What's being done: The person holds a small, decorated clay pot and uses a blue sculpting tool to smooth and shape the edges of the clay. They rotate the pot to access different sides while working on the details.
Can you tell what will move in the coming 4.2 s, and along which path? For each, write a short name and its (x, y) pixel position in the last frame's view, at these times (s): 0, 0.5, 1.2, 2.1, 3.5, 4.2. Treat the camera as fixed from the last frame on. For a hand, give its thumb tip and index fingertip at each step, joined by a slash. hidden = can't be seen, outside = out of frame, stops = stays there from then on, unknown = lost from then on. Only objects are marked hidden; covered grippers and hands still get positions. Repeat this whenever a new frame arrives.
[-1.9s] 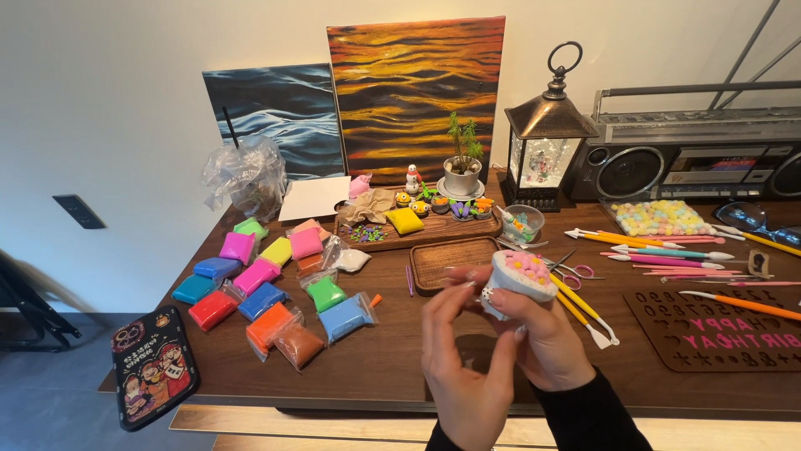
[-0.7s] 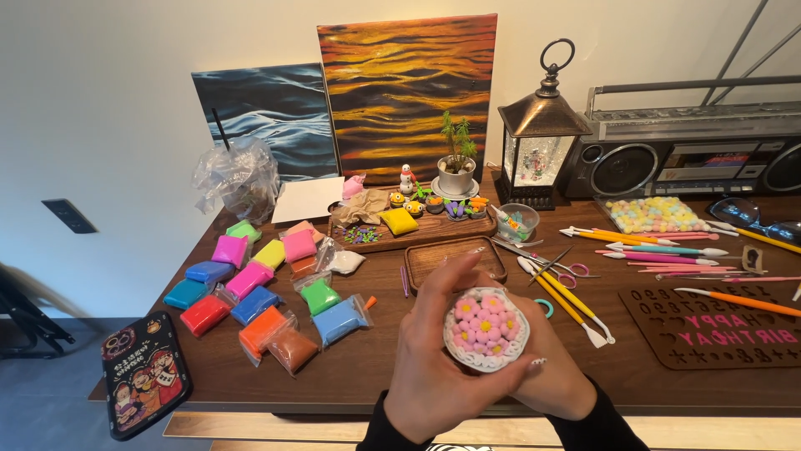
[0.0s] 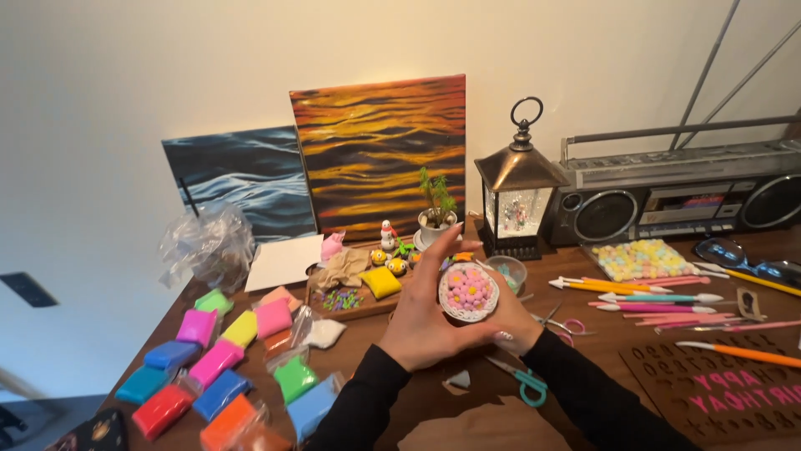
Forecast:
white clay pot with pink flowers: (468, 292) (457, 293) (459, 306) (452, 296) (467, 280) (442, 274)
yellow sculpting tool with curved white tip: (560, 338) (560, 338) (560, 338) (560, 338) (560, 338) (579, 348)
left hand: (502, 326)/(461, 226) (490, 320)/(456, 233) (487, 338)/(480, 276) (465, 307)/(452, 285) (463, 280)/(479, 293) (454, 289)/(465, 274)
right hand: (418, 295)/(409, 239) (437, 311)/(421, 263) (454, 326)/(427, 282) (468, 333)/(442, 244) (475, 279)/(457, 242) (559, 365)/(577, 364)

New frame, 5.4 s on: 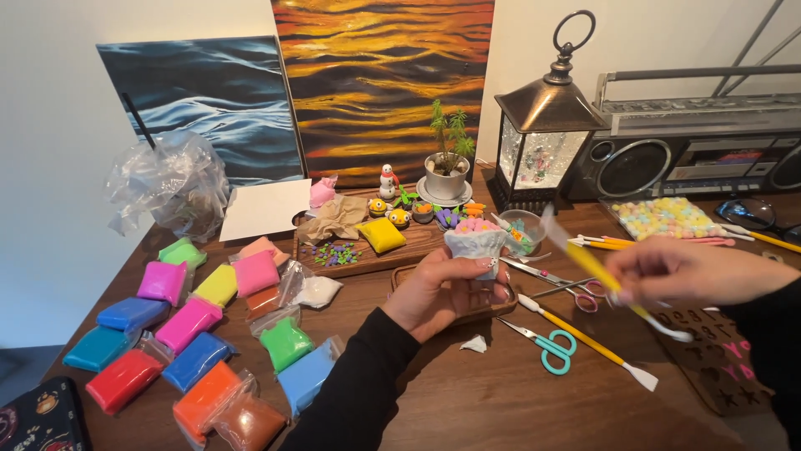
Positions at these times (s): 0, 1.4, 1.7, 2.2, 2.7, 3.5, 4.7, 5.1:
white clay pot with pink flowers: (474, 248) (460, 239) (457, 236) (464, 239) (467, 246) (477, 253) (483, 261) (487, 263)
blue sculpting tool with white tips: (702, 257) (702, 257) (702, 257) (748, 210) (606, 159) (581, 169) (580, 177) (584, 176)
yellow sculpting tool with curved white tip: (606, 277) (598, 300) stops
left hand: (488, 264)/(498, 251) (472, 253)/(480, 251) (470, 251)/(481, 247) (486, 259)/(491, 244) (492, 273)/(490, 258) (506, 283)/(503, 266) (509, 296)/(509, 268) (514, 299)/(515, 272)
right hand: (617, 301)/(624, 310) (674, 255)/(671, 266) (751, 247)/(734, 244) (741, 237)/(737, 221) (533, 223)/(529, 221) (529, 228)/(530, 234) (524, 234)/(536, 239) (526, 227)/(549, 245)

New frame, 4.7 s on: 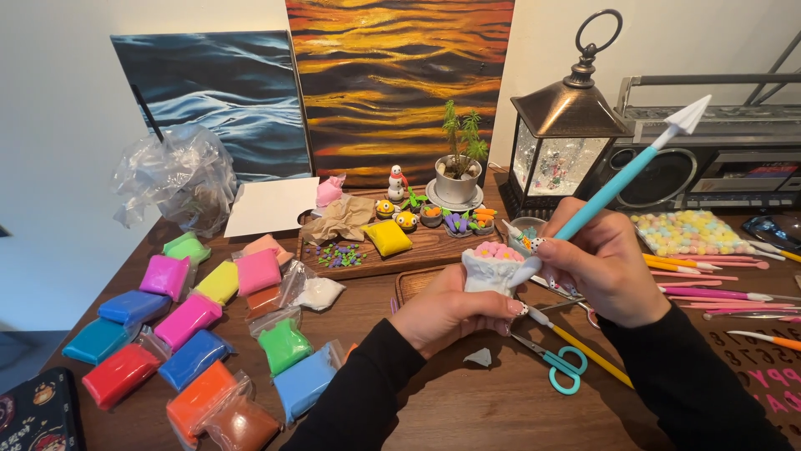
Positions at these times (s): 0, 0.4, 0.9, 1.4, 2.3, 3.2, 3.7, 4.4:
blue sculpting tool with white tips: (608, 192) (613, 192) (600, 200) (630, 218) (606, 213) (601, 222) (624, 230) (633, 244)
left hand: (520, 311)/(520, 281) (524, 314)/(527, 285) (529, 313)/(526, 288) (525, 303)/(521, 283) (528, 312)/(528, 285) (530, 311)/(525, 282) (528, 309)/(525, 288) (528, 309)/(512, 298)
right hand: (539, 246)/(551, 252) (540, 238)/(564, 259) (532, 245)/(568, 266) (569, 249)/(563, 255) (549, 256)/(555, 261) (530, 260)/(548, 275) (558, 242)/(567, 259) (548, 249)/(556, 265)

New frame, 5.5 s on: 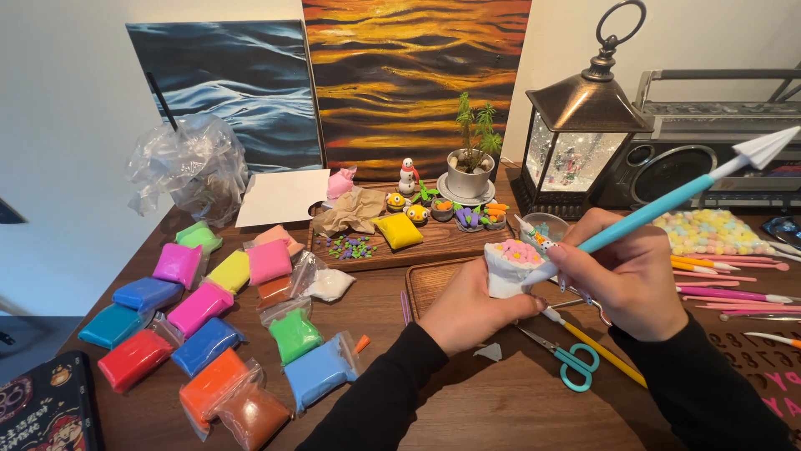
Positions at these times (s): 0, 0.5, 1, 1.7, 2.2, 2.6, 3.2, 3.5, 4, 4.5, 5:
white clay pot with pink flowers: (513, 268) (513, 268) (513, 267) (512, 267) (511, 267) (512, 268) (509, 263) (507, 265) (505, 250) (504, 256) (477, 237)
blue sculpting tool with white tips: (653, 210) (648, 209) (656, 217) (653, 212) (648, 212) (643, 213) (629, 208) (658, 206) (661, 217) (658, 207) (653, 269)
left hand: (543, 305)/(541, 278) (543, 305)/(541, 279) (542, 305)/(545, 276) (539, 302)/(536, 276) (539, 301)/(536, 278) (541, 300)/(538, 272) (527, 296)/(515, 262) (532, 293)/(511, 258) (539, 285)/(524, 248) (541, 294)/(537, 264) (502, 246)/(500, 249)
right hand: (550, 250)/(564, 268) (548, 254)/(558, 264) (549, 252)/(567, 269) (546, 245)/(559, 263) (543, 245)/(550, 261) (543, 249)/(542, 259) (545, 253)/(547, 259) (558, 235)/(572, 263) (559, 235)/(560, 251) (567, 235)/(568, 253) (570, 228)/(561, 227)

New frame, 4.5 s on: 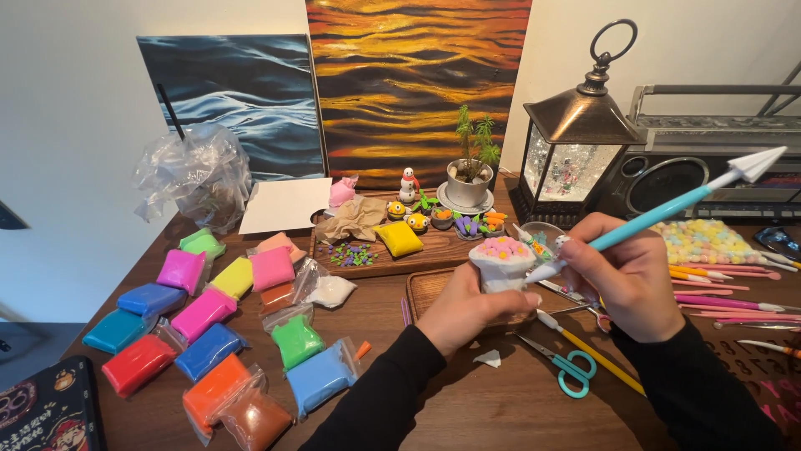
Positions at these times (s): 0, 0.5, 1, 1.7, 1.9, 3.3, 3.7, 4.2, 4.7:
white clay pot with pink flowers: (503, 264) (477, 246) (466, 238) (487, 240) (488, 240) (488, 240) stops
blue sculpting tool with white tips: (651, 218) (647, 278) (597, 276) (578, 264) (577, 268) (587, 262) (590, 262) stops
left hand: (539, 301)/(536, 273) (501, 255)/(499, 258) (485, 248)/(482, 255) (493, 246)/(513, 247) (499, 248)/(515, 252) (499, 252)/(515, 251) (499, 252)/(515, 254) stops
right hand: (564, 245)/(565, 262) (567, 238)/(558, 237) (613, 228)/(590, 208) (537, 260)/(535, 249) (535, 259)/(538, 256) (544, 255)/(542, 255) (548, 255)/(550, 258) (549, 260)/(550, 259) (551, 262)/(550, 249)

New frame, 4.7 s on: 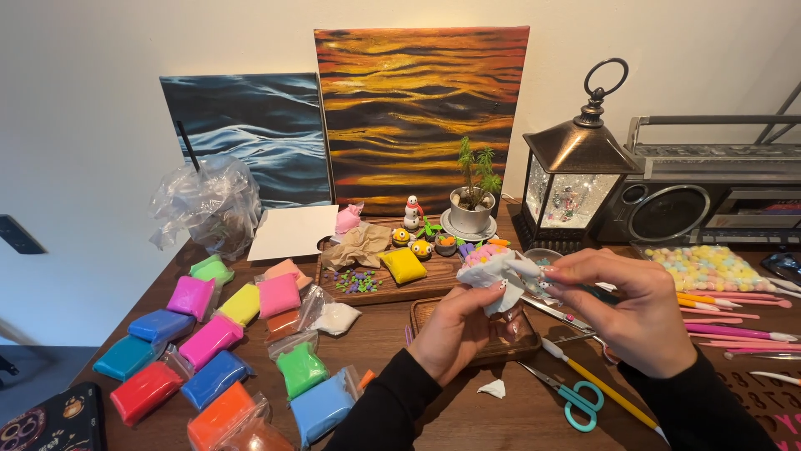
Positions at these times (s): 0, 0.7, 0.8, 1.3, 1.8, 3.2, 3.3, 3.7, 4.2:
blue sculpting tool with white tips: (597, 292) (590, 291) (586, 285) (598, 285) (588, 283) (579, 293) (579, 293) (577, 292) (569, 293)
left hand: (503, 288)/(515, 287) (504, 282)/(521, 288) (507, 282)/(522, 293) (518, 296)/(524, 278) (520, 297)/(519, 292) (520, 293)/(525, 274) (522, 294)/(525, 278) (520, 293)/(522, 283) (527, 288)/(507, 305)
right hand: (552, 293)/(551, 280) (551, 280)/(536, 273) (561, 276)/(544, 266) (557, 288)/(545, 277) (556, 288)/(542, 278) (538, 291)/(542, 286) (540, 289)/(542, 288) (537, 288)/(542, 291) (537, 277)/(537, 294)

